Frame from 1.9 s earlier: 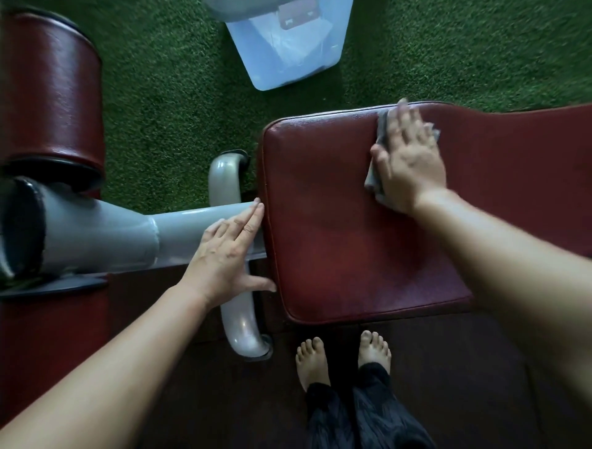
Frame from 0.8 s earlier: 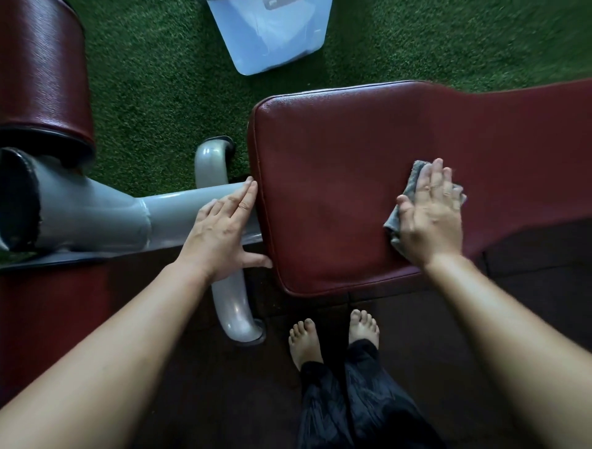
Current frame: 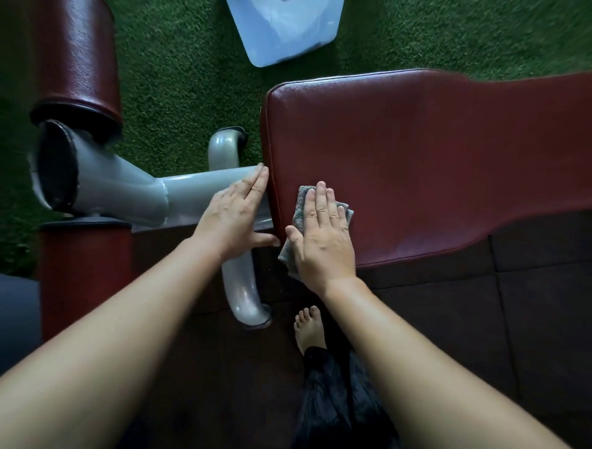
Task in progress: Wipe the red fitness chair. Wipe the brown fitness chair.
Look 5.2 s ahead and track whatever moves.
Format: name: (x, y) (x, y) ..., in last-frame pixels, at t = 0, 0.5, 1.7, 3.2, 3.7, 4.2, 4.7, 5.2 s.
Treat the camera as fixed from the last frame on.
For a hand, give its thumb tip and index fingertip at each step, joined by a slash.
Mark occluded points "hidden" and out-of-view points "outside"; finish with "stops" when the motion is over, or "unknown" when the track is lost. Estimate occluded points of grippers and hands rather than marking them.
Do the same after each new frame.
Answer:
gray towel: (313, 230) (310, 242) (502, 108) hidden hidden hidden hidden hidden
left hand: (277, 241)/(262, 167) (300, 252)/(272, 238) (482, 97)/(446, 150) unknown
right hand: (293, 226)/(313, 192) (318, 218)/(321, 197) (432, 170)/(445, 79) unknown

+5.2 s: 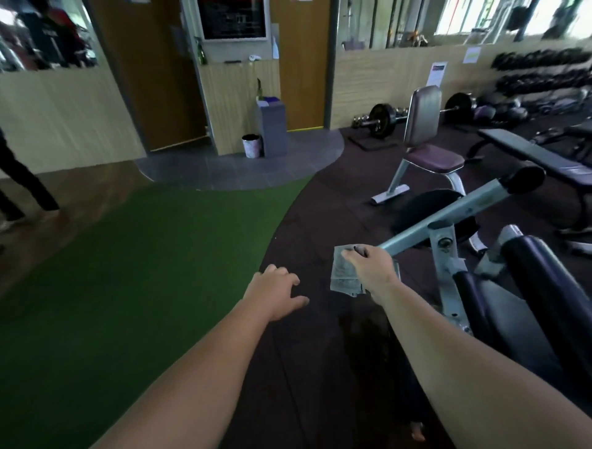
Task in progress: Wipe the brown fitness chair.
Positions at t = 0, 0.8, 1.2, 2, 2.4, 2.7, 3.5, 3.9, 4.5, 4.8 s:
gray towel: (347, 270) (370, 144) (390, 132) (482, 125) (519, 123) (521, 117) (455, 129) (442, 150) (440, 153) (430, 152)
left hand: (309, 298)/(297, 280) (346, 157)/(342, 153) (368, 136)/(368, 133) (460, 127)/(464, 128) (497, 128)/(500, 128) (501, 124)/(497, 124) (452, 127)/(449, 134) (443, 152)/(441, 154) (426, 165)/(413, 157) (428, 166)/(412, 157)
right hand: (346, 251)/(366, 261) (372, 136)/(378, 139) (394, 124)/(394, 132) (489, 118)/(487, 126) (526, 116)/(524, 122) (526, 112)/(523, 113) (458, 123)/(456, 126) (437, 144)/(432, 145) (434, 154)/(430, 151) (426, 150)/(420, 150)

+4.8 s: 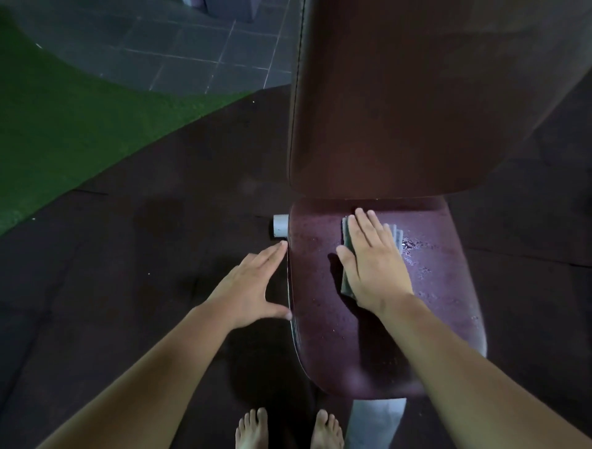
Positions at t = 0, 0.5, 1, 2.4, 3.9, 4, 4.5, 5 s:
gray towel: (368, 256) (329, 234) (354, 228) (314, 262) (412, 290) (402, 306) (445, 329) (449, 313)
left hand: (294, 316)/(284, 238) (295, 315)/(285, 237) (296, 315)/(286, 238) (297, 340)/(285, 259) (307, 373)/(288, 275) stops
right hand: (343, 246)/(352, 218) (303, 242)/(313, 205) (322, 224)/(345, 196) (287, 267)/(298, 230) (388, 287)/(409, 255) (373, 304)/(399, 270) (419, 327)/(445, 294) (427, 311)/(448, 277)

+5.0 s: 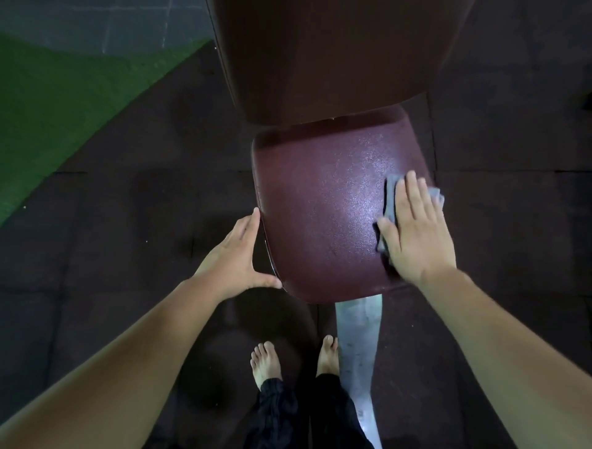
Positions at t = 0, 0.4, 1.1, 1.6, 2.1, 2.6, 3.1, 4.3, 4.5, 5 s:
gray towel: (408, 215) (388, 138) (295, 161) (295, 166) (315, 211) (309, 243) (322, 243) (370, 211) (348, 228) (336, 260)
left hand: (285, 285)/(257, 205) (285, 285)/(258, 205) (285, 285)/(256, 204) (285, 283)/(254, 204) (283, 285)/(254, 206) (283, 285)/(254, 206) (284, 286)/(254, 206) (284, 284)/(255, 205) (284, 284)/(254, 206) (273, 264)/(246, 208)
right hand: (386, 215)/(407, 182) (366, 128)/(384, 102) (264, 167)/(281, 133) (264, 171)/(286, 136) (284, 220)/(311, 183) (284, 257)/(304, 215) (291, 255)/(315, 214) (345, 215)/(365, 181) (322, 234)/(348, 199) (341, 240)/(342, 205)

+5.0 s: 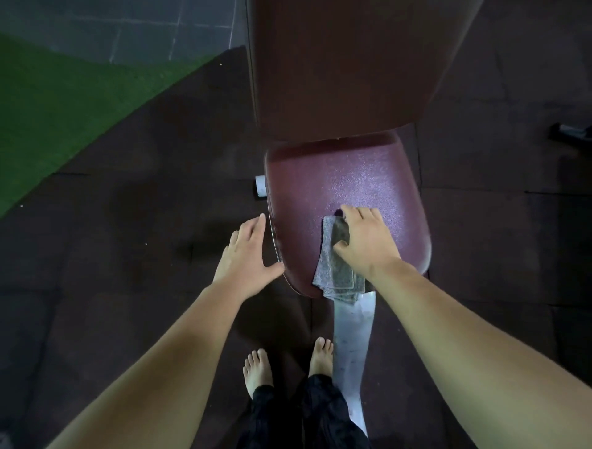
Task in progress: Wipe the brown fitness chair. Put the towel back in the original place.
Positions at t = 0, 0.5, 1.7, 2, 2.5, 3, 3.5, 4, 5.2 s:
gray towel: (339, 260) (337, 260) outside outside outside outside outside outside outside
left hand: (283, 263)/(261, 212) (333, 258)/(316, 256) outside/(25, 42) outside outside outside outside outside outside
right hand: (344, 243)/(345, 213) (343, 247)/(347, 237) outside outside outside outside outside outside outside

